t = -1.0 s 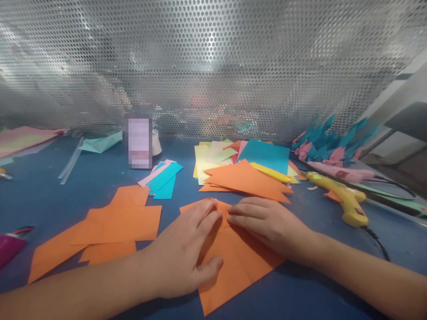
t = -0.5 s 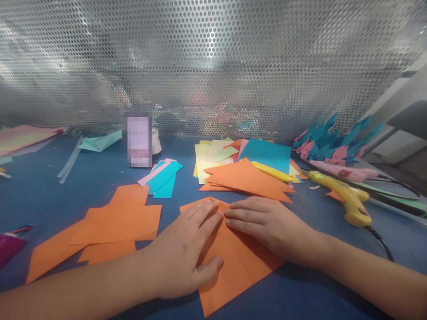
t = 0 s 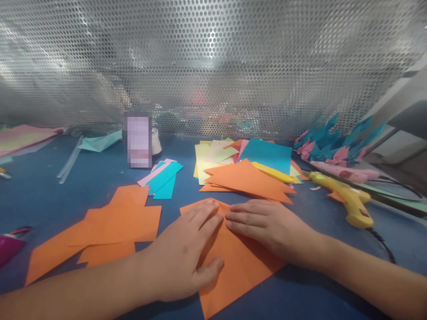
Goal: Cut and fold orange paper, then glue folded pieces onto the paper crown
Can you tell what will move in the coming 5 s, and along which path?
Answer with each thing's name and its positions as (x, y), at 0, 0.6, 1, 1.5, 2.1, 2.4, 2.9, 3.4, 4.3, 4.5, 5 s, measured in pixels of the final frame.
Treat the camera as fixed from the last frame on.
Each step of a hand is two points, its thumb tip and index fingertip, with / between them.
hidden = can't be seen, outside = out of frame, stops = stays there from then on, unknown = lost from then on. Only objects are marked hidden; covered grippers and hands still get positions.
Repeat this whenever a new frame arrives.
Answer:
left hand: (217, 263)/(223, 218) (217, 261)/(225, 219) (217, 259)/(226, 221) (217, 262)/(224, 218) (218, 263)/(221, 221) (218, 264)/(221, 222) (221, 263)/(222, 225) (220, 262)/(222, 227) (220, 264)/(224, 227) (219, 265)/(224, 224) (208, 220)/(204, 194)
right hand: (244, 233)/(225, 225) (244, 234)/(224, 225) (245, 231)/(224, 226) (246, 232)/(224, 226) (247, 232)/(225, 227) (246, 232)/(225, 227) (240, 226)/(229, 230) (237, 221)/(235, 224) (246, 225)/(242, 230) (240, 228)/(235, 230) (236, 235)/(228, 230)

